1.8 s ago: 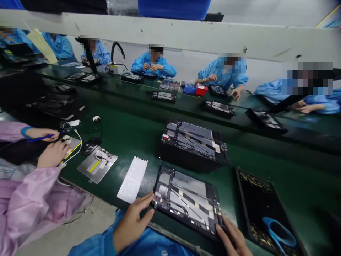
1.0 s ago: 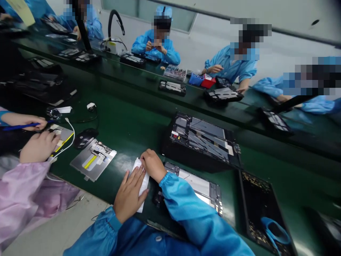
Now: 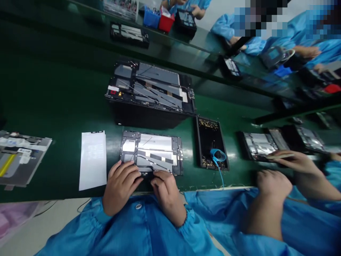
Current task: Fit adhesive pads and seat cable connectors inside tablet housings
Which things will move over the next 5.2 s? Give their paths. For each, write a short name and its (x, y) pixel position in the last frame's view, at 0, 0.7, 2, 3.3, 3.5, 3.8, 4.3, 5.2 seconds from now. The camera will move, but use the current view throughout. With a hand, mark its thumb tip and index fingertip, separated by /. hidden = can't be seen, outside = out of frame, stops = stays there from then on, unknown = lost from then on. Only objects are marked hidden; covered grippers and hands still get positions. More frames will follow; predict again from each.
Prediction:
open tablet housing: (151, 153) (152, 153) (153, 152) (151, 154) (150, 154) (152, 152) (152, 152) (138, 148)
white sheet of black adhesive pads: (93, 160) (93, 160) (93, 160) (93, 160) (94, 163) (100, 169) (97, 168) (85, 160)
left hand: (139, 178)/(141, 175) (139, 176)/(139, 176) (143, 174)/(143, 176) (131, 178)/(132, 167) (100, 161)/(100, 146) (104, 166)/(101, 149) (103, 164)/(99, 147) (148, 171)/(149, 171)
right hand: (155, 184)/(149, 182) (148, 179)/(142, 175) (151, 178)/(147, 175) (154, 183)/(143, 175) (139, 177)/(131, 170) (100, 144)/(100, 144) (94, 142)/(94, 144) (161, 175)/(157, 173)

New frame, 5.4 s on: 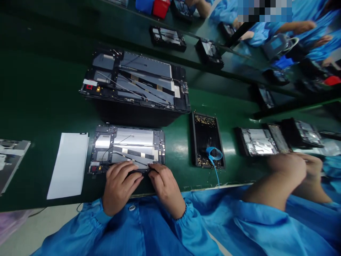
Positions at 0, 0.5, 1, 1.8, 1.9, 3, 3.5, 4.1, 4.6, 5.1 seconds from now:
left hand: (140, 175)/(141, 176) (142, 174)/(144, 175) (144, 172)/(146, 174) (146, 171)/(146, 173) (146, 171)/(145, 172) (141, 172)/(142, 174) (142, 172)/(142, 174) (144, 176)/(148, 172) (104, 178)/(97, 157) (103, 180)/(97, 156)
right hand: (151, 176)/(147, 174) (151, 177)/(146, 172) (156, 175)/(152, 173) (156, 174)/(151, 171) (156, 174)/(151, 172) (150, 173)/(148, 172) (150, 173)/(149, 172) (153, 181)/(151, 171) (154, 181)/(150, 171) (151, 178)/(153, 164)

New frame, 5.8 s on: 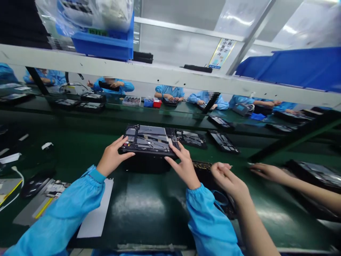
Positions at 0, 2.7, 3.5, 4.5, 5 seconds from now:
open tablet housing: (149, 140) (110, 116) stops
white sheet of black adhesive pads: (97, 211) (97, 211) (107, 207) (103, 202) (103, 202)
open tablet housing: (191, 138) (157, 154) (151, 184) (149, 177) (150, 178)
left hand: (135, 151)/(128, 136) (137, 166)/(135, 157) (112, 203)/(111, 186) (140, 204)/(144, 201) (142, 199)/(143, 199)
right hand: (166, 156)/(169, 144) (180, 160)/(178, 159) (112, 178)/(111, 180) (154, 201)/(150, 200) (149, 199)/(144, 198)

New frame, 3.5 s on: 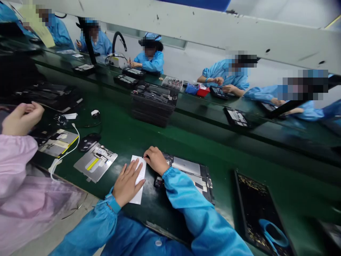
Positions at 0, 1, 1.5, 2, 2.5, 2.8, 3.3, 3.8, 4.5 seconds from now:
white sheet of black adhesive pads: (137, 180) (134, 175) (134, 175) (134, 175) (134, 175) (134, 175) (134, 175) (132, 189) (148, 186)
open tablet housing: (186, 178) (185, 171) (184, 172) (184, 171) (184, 172) (184, 172) (183, 174) (184, 177) (187, 178)
left hand: (143, 179)/(143, 164) (173, 192)/(177, 192) (174, 188)/(175, 189) (176, 187)/(177, 188) (177, 187)/(177, 188) (177, 187)/(177, 188) (162, 190)/(165, 188) (134, 216)/(145, 198) (132, 188)/(135, 176)
right hand: (145, 157)/(144, 159) (189, 196)/(184, 193) (182, 191)/(176, 188) (182, 191)/(178, 189) (186, 191)/(183, 188) (186, 191)/(182, 188) (180, 198)/(177, 187) (181, 204)/(181, 190) (161, 189)/(159, 189)

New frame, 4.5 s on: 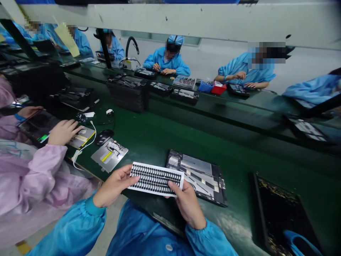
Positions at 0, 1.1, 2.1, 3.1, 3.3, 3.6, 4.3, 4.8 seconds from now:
white sheet of black adhesive pads: (156, 179) (144, 165) (147, 156) stops
open tablet housing: (198, 178) (198, 178) (179, 164) stops
left hand: (140, 177)/(144, 168) (148, 171)/(154, 161) (165, 174)/(166, 152) (191, 181)/(192, 183) (192, 181)/(193, 185) (193, 183)/(193, 185) (194, 182)/(193, 185) (190, 181)/(190, 182)
right hand: (168, 182)/(166, 183) (149, 180)/(151, 183) (210, 188)/(207, 188) (198, 186)/(194, 185) (198, 186)/(194, 185) (205, 189)/(202, 185) (203, 189)/(199, 186) (199, 195)/(195, 184)

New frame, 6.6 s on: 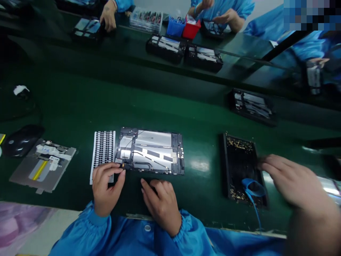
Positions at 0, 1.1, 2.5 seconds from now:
left hand: (122, 171)/(121, 171) (123, 170)/(123, 170) (132, 171)/(124, 152)
right hand: (145, 190)/(142, 180) (146, 182)/(142, 170) (174, 177)/(183, 163)

